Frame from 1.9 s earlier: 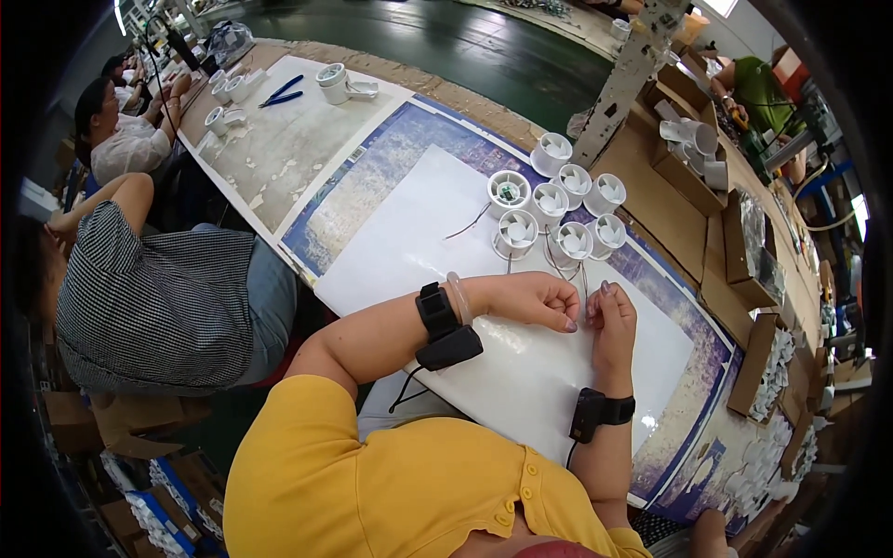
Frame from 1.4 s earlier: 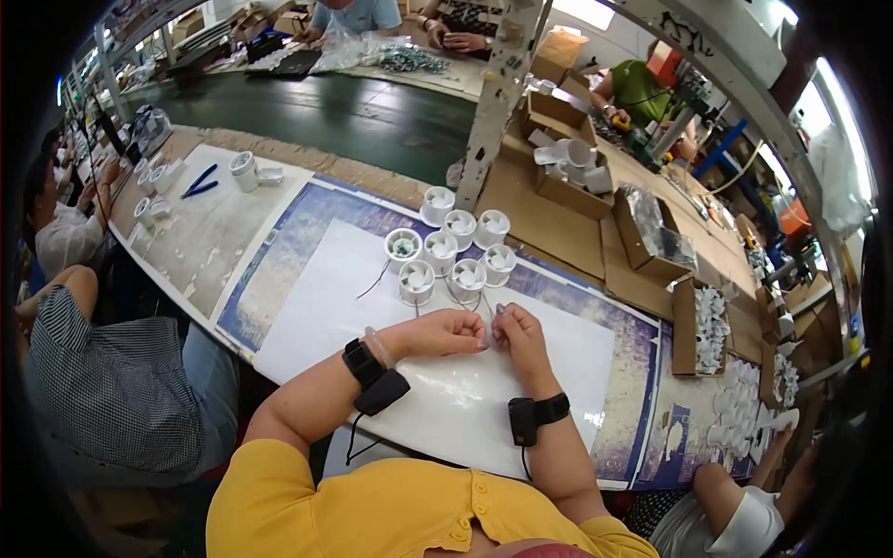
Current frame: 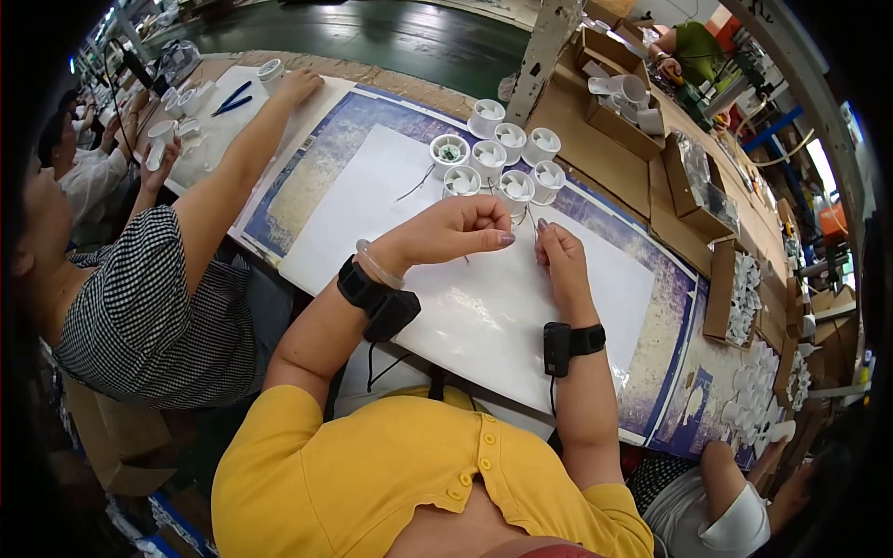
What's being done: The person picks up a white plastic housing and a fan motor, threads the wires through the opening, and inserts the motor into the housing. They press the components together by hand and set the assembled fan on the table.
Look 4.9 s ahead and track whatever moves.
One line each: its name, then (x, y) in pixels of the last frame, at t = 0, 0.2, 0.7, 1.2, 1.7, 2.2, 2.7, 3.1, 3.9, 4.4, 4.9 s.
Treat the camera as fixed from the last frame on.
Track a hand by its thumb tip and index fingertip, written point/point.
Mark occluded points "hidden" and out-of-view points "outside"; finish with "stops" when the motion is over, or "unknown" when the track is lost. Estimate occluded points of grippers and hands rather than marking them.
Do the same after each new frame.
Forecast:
white fan motor with wires: (462, 184) (462, 184) (462, 184) (462, 184) (461, 179) (482, 202) (487, 209) (484, 208) (507, 219) (523, 227) (532, 220)
white fan motor with wires: (515, 190) (515, 190) (515, 190) (515, 190) (515, 190) (520, 195) (542, 209) (538, 193) stops
left hand: (510, 244)/(506, 241) (502, 257)/(497, 256) (542, 270)/(537, 264) (490, 189)/(489, 173) (473, 191)/(472, 157) (502, 218)/(498, 173) (506, 230)/(502, 186) (501, 238)/(494, 180) (513, 244)/(521, 196) (527, 249)/(534, 198) (521, 252)/(522, 199)
right hand: (543, 224)/(541, 250) (542, 223)/(540, 250) (554, 219)/(546, 240) (536, 226)/(540, 222) (534, 230)/(538, 220) (554, 218)/(559, 211) (577, 215)/(584, 207) (586, 216)/(595, 208) (564, 219)/(561, 207) (540, 226)/(540, 209) (558, 223)/(543, 203)

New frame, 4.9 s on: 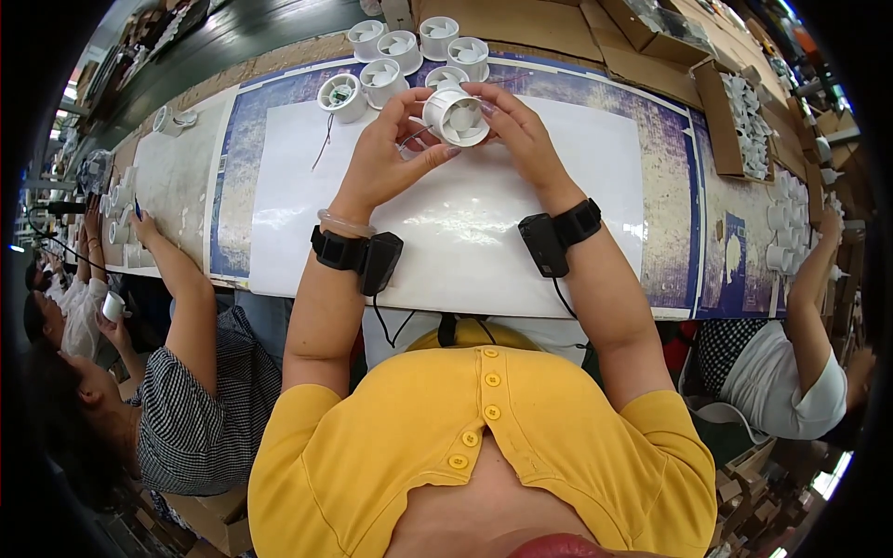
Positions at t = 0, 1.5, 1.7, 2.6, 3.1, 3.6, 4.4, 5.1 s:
white fan motor with wires: (456, 117) (471, 134) (474, 134) (479, 137) (480, 141) (488, 144) stops
white plastic fan housing with handle: hidden hidden hidden hidden hidden (147, 183) (147, 183) (266, 155)
left hand: (458, 156)/(435, 100) (450, 156)/(448, 93) (447, 160)/(451, 97) (425, 129)/(430, 94) (443, 132)/(450, 115) (429, 125)/(427, 99) (324, 174)/(307, 167) (276, 176)/(255, 173)
right hand: (487, 107)/(464, 94) (463, 158)/(453, 93) (463, 156)/(453, 93) (471, 150)/(457, 112) (466, 158)/(461, 119) (474, 158)/(469, 122) (489, 129)/(484, 107) (492, 109)/(481, 102)

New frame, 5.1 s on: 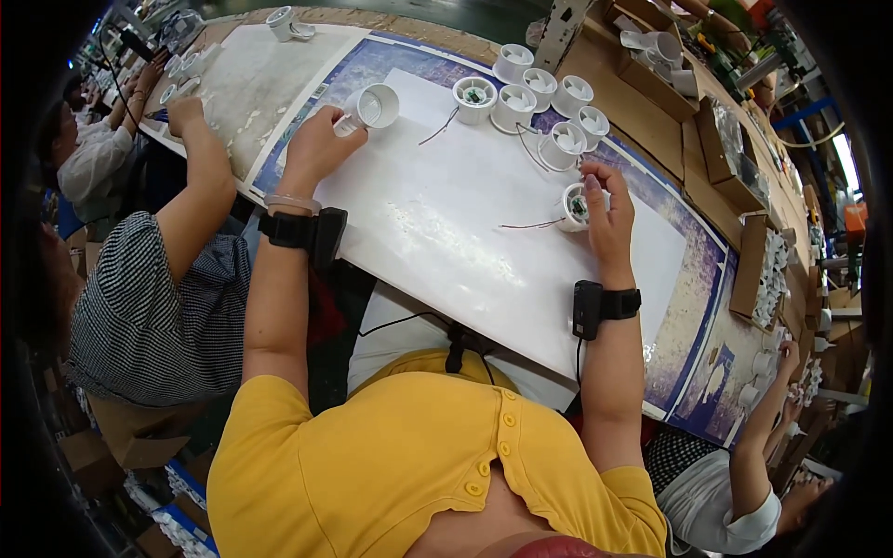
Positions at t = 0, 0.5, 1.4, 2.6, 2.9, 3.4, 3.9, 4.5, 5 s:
white fan motor with wires: (580, 206) (577, 207) (577, 207) (630, 196) (639, 188) (635, 189) (627, 191) (617, 195) (612, 194)
white plastic fan housing with handle: (373, 107) (473, 124) (503, 164) (539, 129) (544, 136) (548, 144) (560, 152) (567, 160) (568, 166)
left hand: (368, 132)/(347, 118) (460, 159)/(451, 121) (468, 163)/(481, 123) (489, 107)/(533, 118) (499, 110)/(535, 123) (514, 129)/(523, 117) (529, 145)/(535, 129) (539, 157)/(540, 130) (543, 161)/(541, 136)
right hand: (591, 179)/(584, 168) (594, 176)/(584, 166) (602, 171)/(589, 159) (608, 198)/(636, 156) (612, 192)/(651, 155) (611, 183)/(641, 155) (600, 183)/(631, 158) (587, 185)/(622, 162) (580, 189)/(614, 167)

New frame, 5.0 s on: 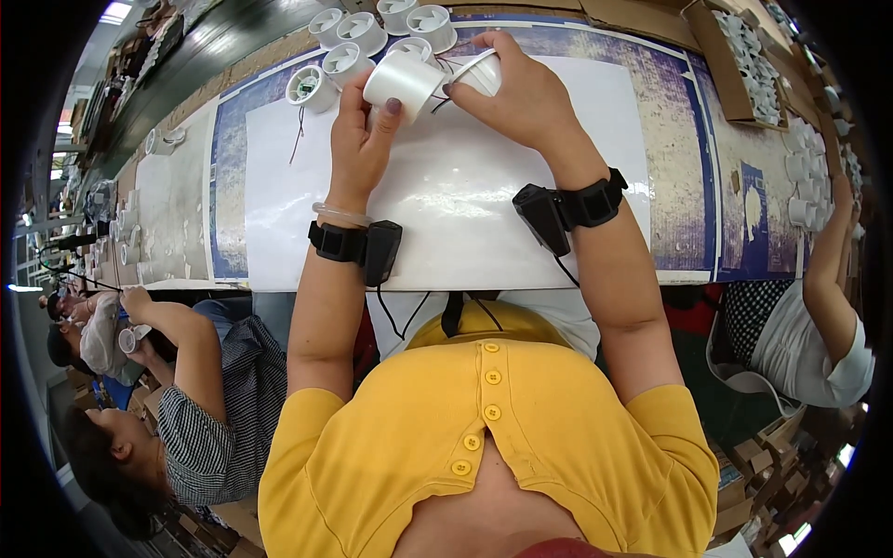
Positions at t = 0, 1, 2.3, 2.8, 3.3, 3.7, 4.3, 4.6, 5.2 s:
white fan motor with wires: (476, 75) (474, 103) (470, 138) stops
white plastic fan housing with handle: (403, 86) (403, 84) (403, 81) (408, 83) (408, 86) (416, 90) (424, 97) (430, 106) (431, 85)
left hand: (389, 96)/(383, 73) (414, 114)/(392, 83) (413, 113)/(385, 78) (402, 113)/(397, 82) (402, 115)/(399, 85) (409, 118)/(402, 84) (420, 124)/(418, 94) (425, 128)/(424, 97) (420, 116)/(427, 90)
right hand: (454, 91)/(483, 45) (459, 121)/(474, 74) (448, 102)/(451, 97) (440, 97)/(436, 87) (440, 96)/(439, 86) (436, 109)/(430, 100) (443, 109)/(434, 105) (447, 120)/(437, 117) (447, 121)/(438, 110)

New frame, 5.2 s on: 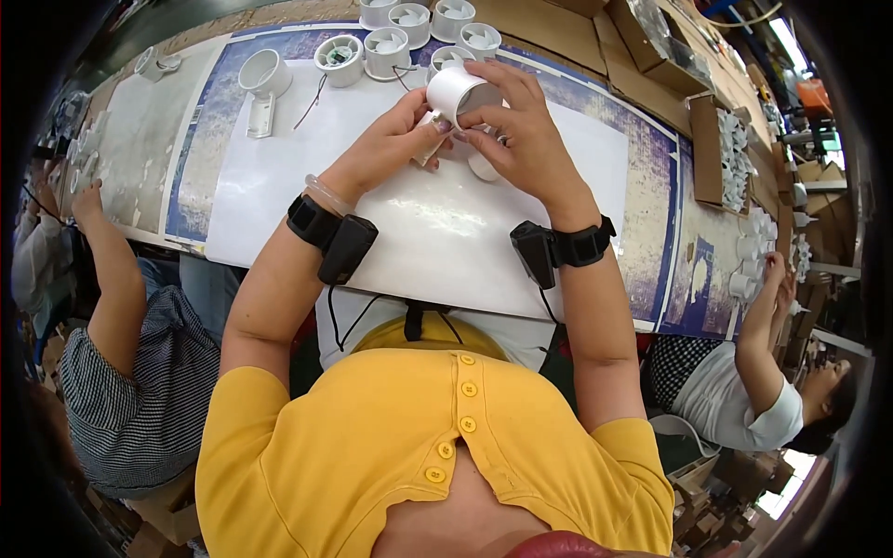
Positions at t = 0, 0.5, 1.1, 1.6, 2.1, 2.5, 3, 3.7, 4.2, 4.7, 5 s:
white fan motor with wires: (486, 159) (486, 159) (486, 159) (486, 159) (518, 129) (518, 127) (517, 114) (496, 101) (485, 98) stops
white plastic fan housing with handle: (460, 98) (467, 100) (461, 95) (467, 96) (461, 95) (477, 127) (477, 120) (472, 113) (470, 108) (477, 116) (476, 118)
left hand: (443, 124)/(451, 100) (450, 127)/(458, 104) (445, 121)/(451, 94) (449, 124)/(455, 93) (448, 123)/(441, 88) (468, 142)/(475, 122) (464, 137)/(456, 111) (454, 128)/(449, 124) (450, 128)/(448, 122) (460, 140)/(459, 135) (461, 150)/(458, 145)
right hand: (468, 138)/(465, 125) (471, 139)/(468, 129) (474, 141)/(470, 117) (472, 136)/(470, 118) (491, 137)/(508, 98) (494, 141)/(494, 100) (491, 123)/(492, 83) (483, 119)/(477, 81) (476, 113)/(466, 77) (490, 120)/(470, 89) (493, 128)/(469, 97)

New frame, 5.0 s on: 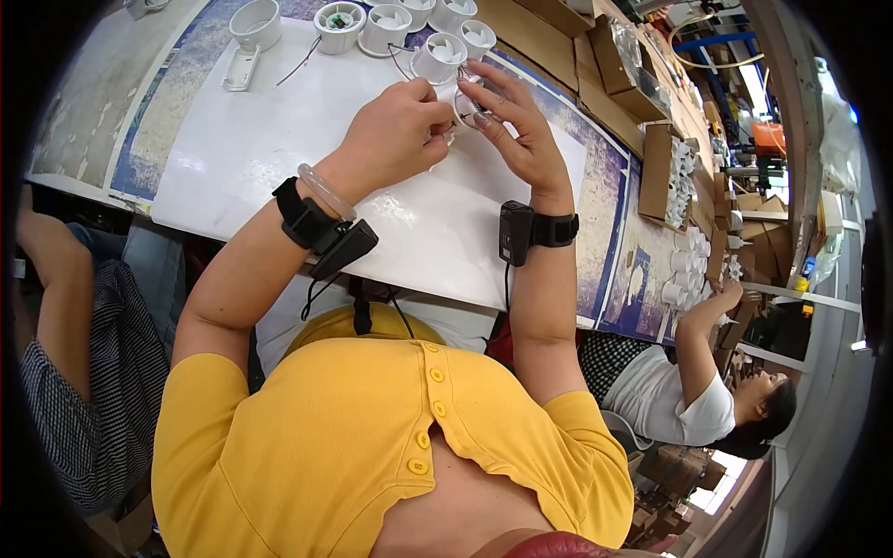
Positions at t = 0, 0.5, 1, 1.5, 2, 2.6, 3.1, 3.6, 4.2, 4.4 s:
white plastic fan housing with handle: (462, 109) (445, 125) (452, 128) (463, 133) (454, 119) (454, 127) (460, 122) (472, 135) (453, 134) (453, 136)
left hand: (439, 137)/(437, 132) (444, 146)/(436, 137) (455, 82)/(468, 80) (473, 95)/(474, 81) (460, 79)/(467, 67) (466, 83)/(480, 86) (460, 80)/(480, 101) (464, 98)/(471, 97) (453, 115)/(466, 104) (455, 111)/(466, 102)
right hand: (477, 121)/(462, 88) (466, 135)/(454, 95) (476, 115)/(460, 79) (485, 101)/(460, 83) (493, 118)/(488, 92) (474, 138)/(478, 123) (481, 117)/(480, 104) (485, 108)/(478, 99) (505, 143)/(494, 124) (495, 141)/(475, 132)

